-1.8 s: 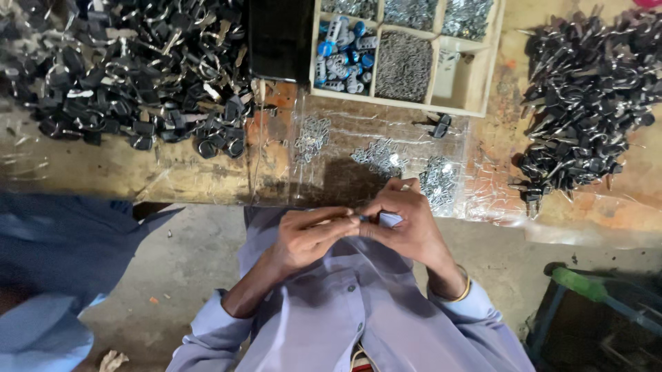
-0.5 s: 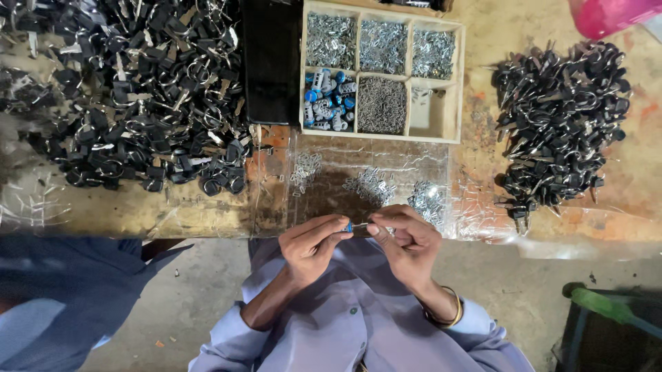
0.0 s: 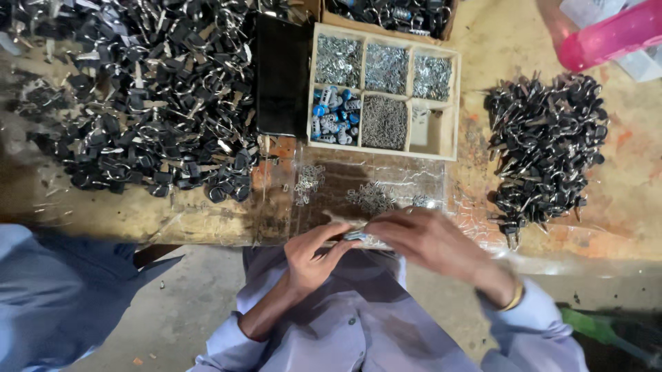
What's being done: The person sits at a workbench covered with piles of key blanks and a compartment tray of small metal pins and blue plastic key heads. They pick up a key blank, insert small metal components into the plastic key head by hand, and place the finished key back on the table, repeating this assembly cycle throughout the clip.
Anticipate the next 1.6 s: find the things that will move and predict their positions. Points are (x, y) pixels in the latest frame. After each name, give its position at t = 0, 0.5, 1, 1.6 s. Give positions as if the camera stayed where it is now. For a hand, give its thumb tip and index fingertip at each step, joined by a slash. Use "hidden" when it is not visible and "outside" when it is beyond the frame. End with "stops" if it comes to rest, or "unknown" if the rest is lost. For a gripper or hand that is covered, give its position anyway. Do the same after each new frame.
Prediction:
blue-capped metal lock cylinder: (355, 236) outside hidden hidden
black-headed keys on a ring: (382, 130) outside hidden hidden
left hand: (352, 241)/(342, 224) (353, 236)/(340, 209) (353, 237)/(348, 210) (306, 107)/(306, 91)
right hand: (382, 245)/(366, 228) outside (505, 183)/(518, 157) (478, 145)/(494, 124)

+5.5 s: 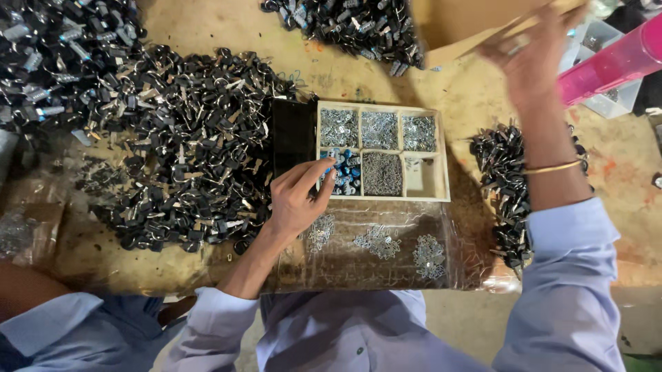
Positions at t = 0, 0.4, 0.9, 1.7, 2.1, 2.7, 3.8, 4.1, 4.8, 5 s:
brown cardboard box: (484, 25) (371, 62) (376, 76) stops
blue-capped metal lock cylinder: hidden hidden hidden hidden (350, 179) (364, 170) (375, 170) (375, 172) (374, 175) (372, 177)
black-headed keys on a ring: hidden hidden hidden hidden (488, 213) (454, 213) (412, 210) stops
left hand: (332, 170)/(330, 160) (330, 171)/(329, 161) (332, 173)/(333, 163) (342, 179)/(335, 170) (352, 184)/(345, 176) (373, 174)/(370, 164) (372, 179)/(374, 164) (373, 180)/(373, 165) stops
right hand: outside (406, 73)/(433, 40) (413, 101)/(398, 83) (489, 211)/(492, 198) (490, 213)/(492, 199) (451, 214)/(466, 213) (393, 173)/(392, 165) (389, 170)/(388, 163) (386, 176)/(385, 167) (385, 178)/(382, 169)

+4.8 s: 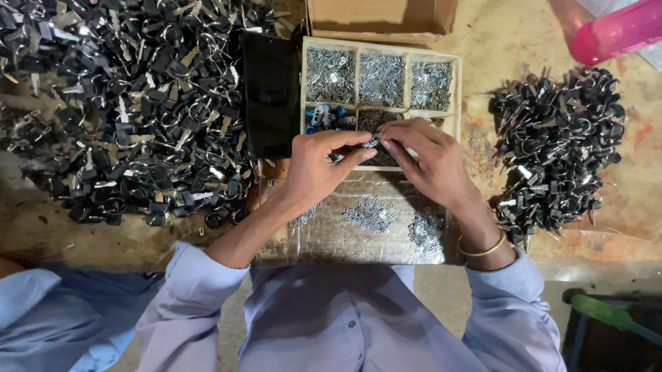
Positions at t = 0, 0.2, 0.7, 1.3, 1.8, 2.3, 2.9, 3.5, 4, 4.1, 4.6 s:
right hand: (386, 145)/(385, 134) (384, 148)/(382, 137) (382, 145)/(380, 134) (392, 143)/(393, 136) (399, 134)/(397, 124) (399, 135)/(399, 129) (380, 150)/(376, 141) (386, 141)/(386, 132) (393, 133)/(397, 129) (392, 133)/(394, 129) (385, 140)/(380, 133)

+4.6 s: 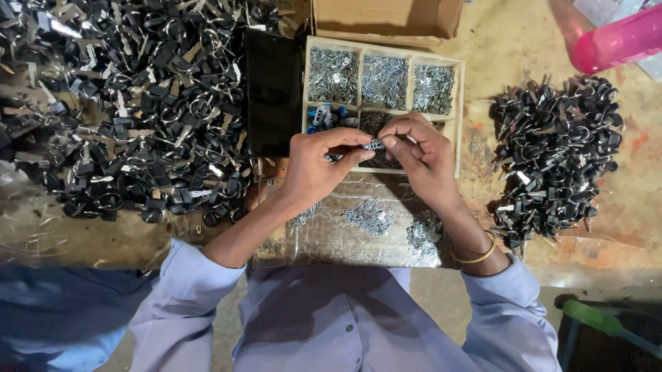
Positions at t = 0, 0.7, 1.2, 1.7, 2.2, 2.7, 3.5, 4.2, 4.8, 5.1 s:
blue-capped metal lock cylinder: (373, 145) (370, 145) (371, 148) (374, 142) (357, 198) (289, 253) (346, 261) (345, 262) stops
left hand: (369, 154)/(367, 136) (366, 152)/(365, 141) (368, 155)/(365, 145) (365, 151)/(363, 143) (344, 206)/(338, 198) (285, 262)/(274, 251) (337, 271)/(336, 258) stops
right hand: (387, 142)/(382, 135) (389, 143)/(385, 134) (380, 148)/(374, 138) (427, 163)/(427, 151) (406, 208)/(409, 196) (318, 249)/(324, 223) (363, 266)/(359, 250) (389, 263)/(401, 242) (381, 284)/(383, 280) (365, 270)/(364, 263)

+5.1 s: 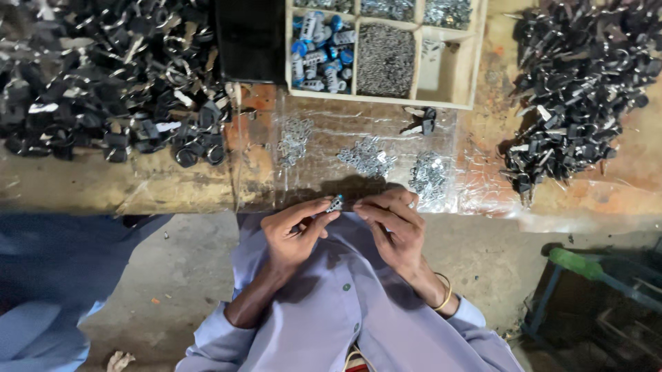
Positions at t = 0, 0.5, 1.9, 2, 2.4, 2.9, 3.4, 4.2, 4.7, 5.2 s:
blue-capped metal lock cylinder: (335, 204) (328, 205) (309, 202) (311, 201) (311, 203) (313, 203) (307, 201) (315, 202) (318, 202) (312, 203)
left hand: (330, 214)/(325, 202) (320, 214)/(318, 204) (305, 214)/(299, 200) (305, 213)/(299, 200) (306, 214)/(301, 202) (304, 215)/(302, 205) (302, 214)/(298, 202) (309, 213)/(304, 201) (311, 213)/(306, 202) (307, 216)/(301, 204)
right hand: (361, 214)/(360, 206) (341, 212)/(336, 199) (336, 221)/(337, 208) (335, 224)/(338, 206) (336, 211)/(335, 206) (321, 215)/(322, 205) (328, 220)/(328, 206) (343, 205)/(341, 198) (327, 212)/(331, 204) (332, 201)/(341, 178)

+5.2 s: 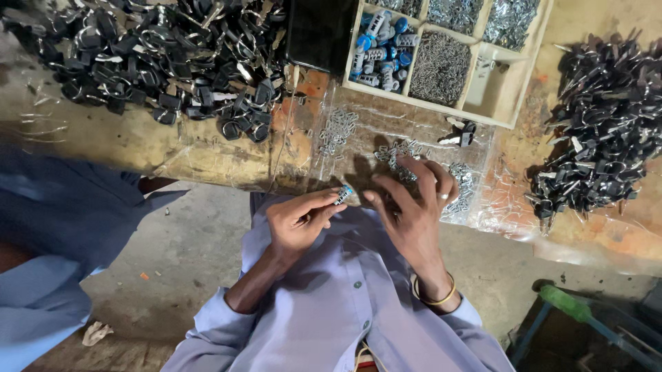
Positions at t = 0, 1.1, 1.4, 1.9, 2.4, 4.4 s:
left hand: (337, 207)/(333, 194) (337, 205)/(335, 191) (330, 203)/(332, 194) (327, 201)/(324, 189) (336, 205)/(339, 196) (379, 198)/(372, 180)
right hand: (366, 195)/(378, 174) (355, 206)/(359, 200) (346, 207)/(349, 197) (353, 220)/(353, 208) (351, 209)/(362, 193) outside

